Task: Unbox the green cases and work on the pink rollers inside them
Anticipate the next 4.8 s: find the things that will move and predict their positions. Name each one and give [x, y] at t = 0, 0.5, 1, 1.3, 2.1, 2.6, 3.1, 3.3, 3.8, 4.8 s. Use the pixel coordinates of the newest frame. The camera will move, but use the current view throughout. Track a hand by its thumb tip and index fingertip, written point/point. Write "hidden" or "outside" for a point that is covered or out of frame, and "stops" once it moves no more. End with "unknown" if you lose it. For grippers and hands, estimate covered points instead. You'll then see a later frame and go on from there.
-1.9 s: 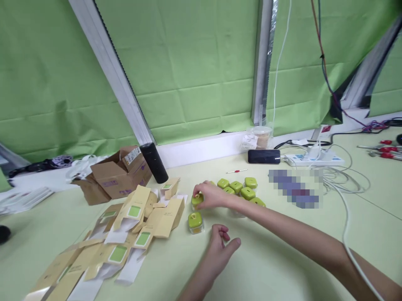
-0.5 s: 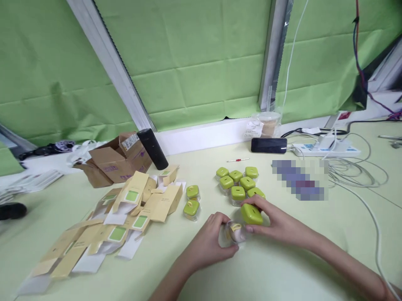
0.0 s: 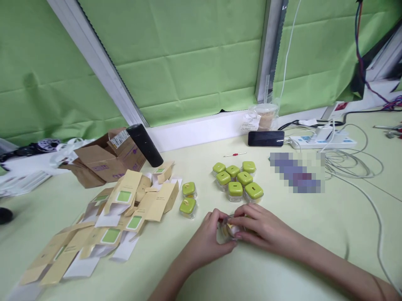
green case lid: [251, 217] [252, 224] [248, 219] [225, 222] [234, 216] [237, 213] [234, 212] [234, 212] [235, 218] [237, 226]
yellow loop handle: [230, 226] [242, 214] [255, 202] [245, 203] [243, 213] [242, 212] [241, 212] [241, 212] hidden hidden
left hand: [234, 244]/[230, 225] [235, 247]/[228, 214] [242, 246]/[233, 208] [237, 235]/[228, 206] [238, 234]/[228, 200] [236, 225]/[233, 212] [233, 221]/[231, 210] [233, 221]/[231, 210] [230, 219]/[230, 216] [233, 230]/[232, 229]
right hand: [239, 235]/[229, 226] [255, 211]/[257, 216] [252, 198]/[252, 207] [247, 204]/[244, 210] [239, 216]/[241, 217] [241, 213]/[240, 215] [240, 215]/[235, 215] [240, 212]/[236, 215] [240, 219]/[235, 223] [236, 226]/[237, 226]

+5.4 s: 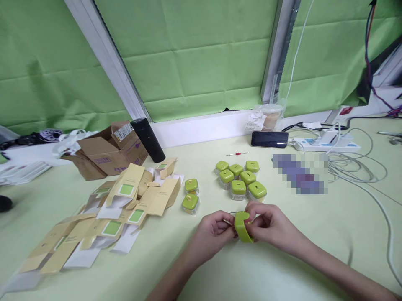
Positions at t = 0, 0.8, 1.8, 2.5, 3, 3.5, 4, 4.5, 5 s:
green case lid: [242, 227] [242, 224] [240, 219] [237, 212] [241, 219] [244, 217] [244, 227] [248, 233] [236, 219]
yellow loop handle: hidden hidden hidden hidden hidden hidden [245, 227] [240, 223] [235, 220]
left hand: [243, 229]/[238, 228] [239, 219]/[241, 222] [241, 220]/[245, 222] [236, 214]/[243, 213] [240, 219]/[244, 217] [240, 220]/[245, 216] [242, 232]/[233, 227] [242, 230]/[231, 228] [232, 216]/[230, 195]
right hand: [242, 229]/[251, 228] [246, 222]/[251, 231] [246, 221]/[244, 228] [243, 215]/[241, 214] [245, 217]/[244, 223] [245, 210]/[242, 215] [242, 246]/[246, 220] [246, 252]/[261, 237] [242, 234]/[239, 199]

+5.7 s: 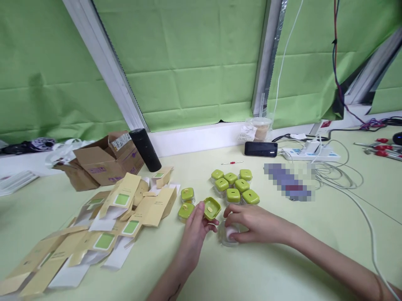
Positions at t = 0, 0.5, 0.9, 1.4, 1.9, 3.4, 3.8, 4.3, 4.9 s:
green case lid: [211, 209] [210, 211] [210, 212] [216, 217] [208, 211] [224, 257] [227, 237] [230, 236] [231, 236]
pink roller: [231, 233] [231, 235] [234, 235] [233, 225] [231, 225] [231, 238] [235, 227] [238, 230] [241, 231]
right hand: [233, 239]/[226, 232] [229, 235]/[234, 231] [235, 238]/[232, 232] [236, 226]/[233, 224] [235, 229]/[227, 221] [234, 258]/[222, 230] [234, 237]/[231, 219] [238, 238]/[230, 228] [244, 236]/[236, 231]

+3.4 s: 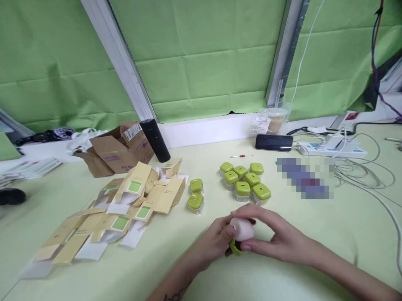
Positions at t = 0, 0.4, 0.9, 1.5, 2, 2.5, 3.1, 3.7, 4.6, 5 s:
green case lid: [234, 247] [237, 228] [240, 227] [242, 228] [253, 224] [239, 218] [236, 221] [236, 225] [241, 213] [235, 213]
pink roller: [242, 229] [246, 219] [249, 222] [253, 223] [246, 220] [250, 223] [247, 224] [244, 229] [234, 221] [237, 228]
left hand: [235, 227]/[248, 231] [254, 249]/[246, 210] [259, 248]/[252, 222] [260, 247]/[254, 219] [252, 236]/[246, 208] [245, 231]/[237, 214] [249, 239]/[234, 218] [246, 243]/[237, 224] [244, 230]/[240, 213] [243, 235]/[244, 224]
right hand: [245, 249]/[233, 221] [245, 229]/[243, 211] [249, 230]/[241, 219] [255, 229]/[247, 223] [248, 225]/[235, 214] [254, 234]/[240, 216] [248, 232]/[236, 218] [247, 234]/[234, 227] [249, 228]/[237, 204] [250, 231]/[239, 212]

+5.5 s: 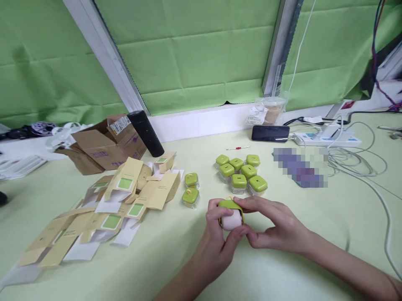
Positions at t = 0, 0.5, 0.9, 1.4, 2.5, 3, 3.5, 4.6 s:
green case lid: [230, 207] [238, 192] [242, 193] [233, 210] [234, 219] [208, 186] [204, 183] [204, 183]
clear case base: hidden [227, 223] [232, 219] [230, 222] [233, 229] [207, 194] [205, 191] [205, 191]
pink roller: [231, 219] [240, 200] [249, 202] hidden hidden hidden hidden hidden
yellow loop handle: hidden hidden [239, 183] hidden [236, 222] [207, 183] [204, 182] [204, 182]
green case lid: [257, 183] [257, 183] [257, 183] [257, 183] [257, 183] [257, 183] [256, 183] [247, 208]
clear case base: hidden hidden hidden hidden [256, 193] [256, 193] [255, 193] [227, 213]
left hand: [238, 227]/[231, 215] [243, 232]/[224, 193] [236, 236]/[232, 212] [234, 236]/[231, 214] [242, 240]/[230, 217] [231, 236]/[227, 216] [230, 232]/[228, 216] [233, 223]/[230, 202]
right hand: [247, 225]/[236, 203] [243, 212]/[237, 188] [246, 188]/[241, 186] [236, 224]/[235, 209] [239, 235]/[235, 228] [211, 195]/[206, 186] [248, 183]/[258, 183] [244, 214]/[237, 206]

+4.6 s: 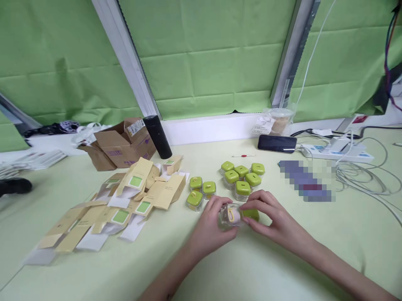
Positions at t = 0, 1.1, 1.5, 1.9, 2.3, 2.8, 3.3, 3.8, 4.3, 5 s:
green case lid: [250, 214] [251, 206] [251, 206] [251, 206] [251, 206] [251, 206] [260, 197] [225, 200] [240, 206] [246, 208]
clear case base: [230, 217] [232, 212] [233, 216] [222, 213] [227, 211] [220, 209] stops
pink roller: [234, 215] [233, 212] [235, 219] [261, 197] [261, 232] [278, 227] [289, 189] [244, 217] hidden hidden
yellow loop handle: [230, 215] [246, 226] [244, 234] hidden hidden hidden hidden hidden [271, 195] [270, 190]
left hand: [235, 228]/[233, 207] [225, 219]/[246, 214] [229, 225]/[249, 223] [227, 220]/[223, 204] [238, 216]/[239, 204] [254, 219]/[258, 202] [265, 204]/[262, 187] [220, 190]/[231, 191] [231, 197]/[244, 199] [237, 200]/[245, 198]
right hand: [246, 220]/[240, 211] [245, 215]/[238, 220] [243, 213]/[235, 225] [265, 193]/[252, 194] [258, 246]/[255, 232] [278, 241]/[272, 229] [284, 193]/[280, 183] [243, 226]/[240, 214] [262, 190]/[255, 191] [268, 189]/[263, 184]

